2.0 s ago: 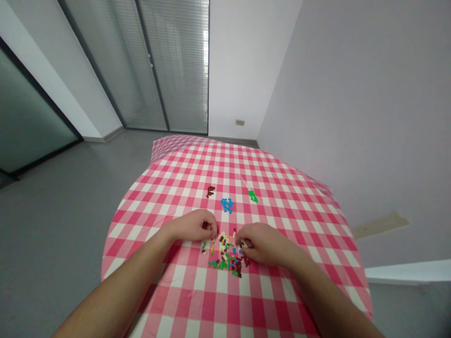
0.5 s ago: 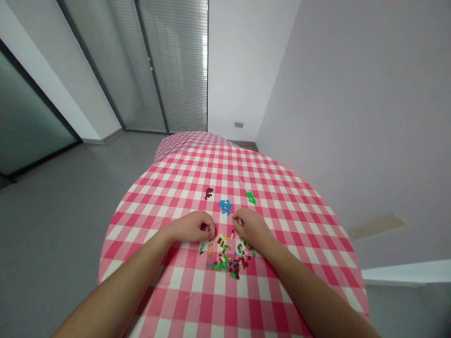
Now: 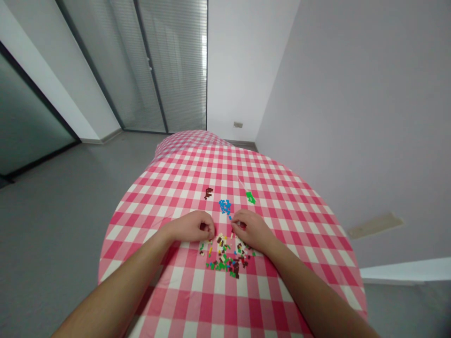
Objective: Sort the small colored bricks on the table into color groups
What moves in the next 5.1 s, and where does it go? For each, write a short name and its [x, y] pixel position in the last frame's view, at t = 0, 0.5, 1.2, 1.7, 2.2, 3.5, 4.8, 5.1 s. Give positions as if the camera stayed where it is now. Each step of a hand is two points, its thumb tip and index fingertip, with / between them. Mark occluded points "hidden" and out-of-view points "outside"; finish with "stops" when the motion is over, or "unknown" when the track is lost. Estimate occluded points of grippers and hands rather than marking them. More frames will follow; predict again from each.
small blue brick: hidden hidden [236, 252] [236, 252] [234, 255] [241, 216] hidden hidden
right hand: [234, 223]/[231, 227] [233, 223]/[228, 222] [238, 240]/[232, 244] unknown

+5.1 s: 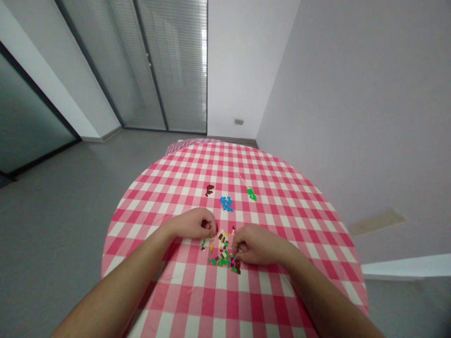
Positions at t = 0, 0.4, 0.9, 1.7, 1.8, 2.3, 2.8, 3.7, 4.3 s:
small blue brick: [233, 261] [233, 257] [233, 252] [236, 212] [235, 212] [233, 210] hidden hidden hidden
small blue brick: hidden hidden hidden [214, 262] [214, 262] [214, 262] [214, 262] [215, 257] [235, 208]

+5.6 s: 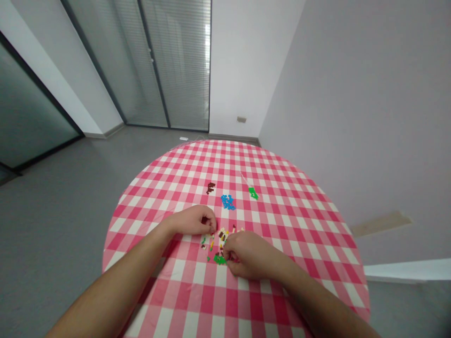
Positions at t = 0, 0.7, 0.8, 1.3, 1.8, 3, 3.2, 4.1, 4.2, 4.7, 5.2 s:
small blue brick: [226, 262] [235, 209] [235, 210] [235, 209] [235, 209] [235, 209] [235, 209] hidden hidden hidden hidden
small green brick: hidden hidden hidden hidden [242, 234] [241, 234] [240, 233] [261, 200] [261, 200] [259, 199] [257, 198]
right hand: [236, 262]/[232, 266] [238, 212]/[234, 212] [237, 212]/[235, 212] [239, 214]/[233, 215] [240, 220]/[234, 223] [248, 234]/[242, 239] [246, 233]/[241, 238] [264, 200]/[261, 202] [265, 201]/[262, 204] [262, 200]/[259, 201] [259, 203]/[254, 202]

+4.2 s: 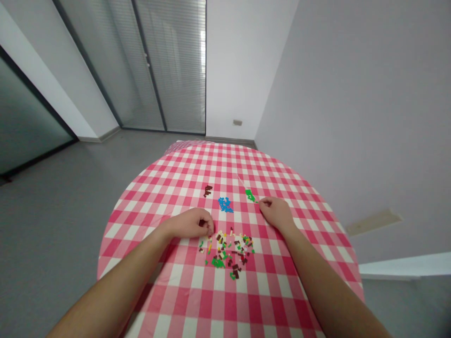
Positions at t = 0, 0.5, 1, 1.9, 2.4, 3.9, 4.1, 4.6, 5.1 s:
small brown brick: [231, 229] [231, 229] [231, 229] [228, 224] [220, 223] [203, 201] [204, 201] [205, 197] [206, 198]
left hand: [204, 233]/[211, 238] [205, 233]/[211, 238] [209, 235]/[218, 234] [207, 231]/[217, 234] [212, 225]/[218, 227] [197, 203]/[203, 203] [197, 205]/[207, 208] [195, 206]/[208, 202] [196, 206]/[206, 208]
right hand: [261, 203]/[259, 206] [259, 201]/[256, 203] [256, 205]/[251, 204] [232, 225]/[226, 225] [232, 227]/[221, 225] [237, 225]/[228, 226] [237, 224]/[228, 224] [235, 226]/[227, 227] [226, 239]/[221, 243]

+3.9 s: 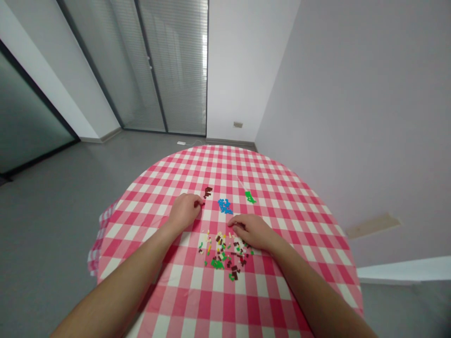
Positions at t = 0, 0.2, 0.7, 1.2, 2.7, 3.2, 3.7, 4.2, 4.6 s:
brown brick: [218, 238] [218, 238] [218, 238] [219, 241] [227, 221] [222, 221] [216, 220] [210, 210] [205, 203]
left hand: [197, 205]/[204, 205] [197, 207]/[207, 209] [195, 207]/[208, 204] [196, 207]/[206, 209] [206, 217]/[216, 220] [221, 223]/[223, 222] [217, 219]/[217, 224] unknown
right hand: [237, 227]/[227, 227] [237, 226]/[228, 226] [234, 228]/[227, 229] [225, 241]/[221, 245] [230, 220]/[226, 224] [235, 217]/[226, 213] [239, 229]/[233, 230] [239, 245]/[233, 247] [239, 238]/[235, 241]

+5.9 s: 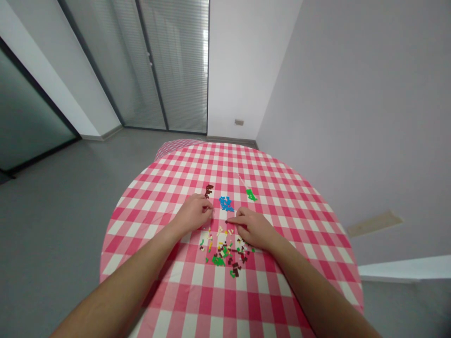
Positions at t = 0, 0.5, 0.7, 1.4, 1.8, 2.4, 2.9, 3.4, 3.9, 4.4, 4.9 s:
small brown brick: [226, 222] [221, 222] [222, 222] [208, 203] stops
small green brick: hidden hidden hidden hidden hidden [229, 246] [229, 247] [251, 198] [255, 200] [253, 201] [251, 199]
left hand: [209, 210]/[214, 213] [219, 221]/[222, 224] [221, 221]/[223, 226] [207, 205]/[209, 208] [208, 202]/[208, 205] [209, 199]/[207, 203] [204, 196]/[207, 201] [210, 208]/[212, 213] [210, 211]/[212, 215] [210, 215]/[213, 219] [207, 221]/[211, 225]
right hand: [239, 225]/[227, 221] [238, 225]/[223, 223] [242, 222]/[230, 225] [247, 223]/[236, 224] [256, 231]/[245, 233] [236, 236]/[230, 239] [233, 244]/[230, 249] [254, 199]/[250, 197] [258, 198]/[257, 190] [256, 206]/[251, 200] [253, 203]/[249, 198]

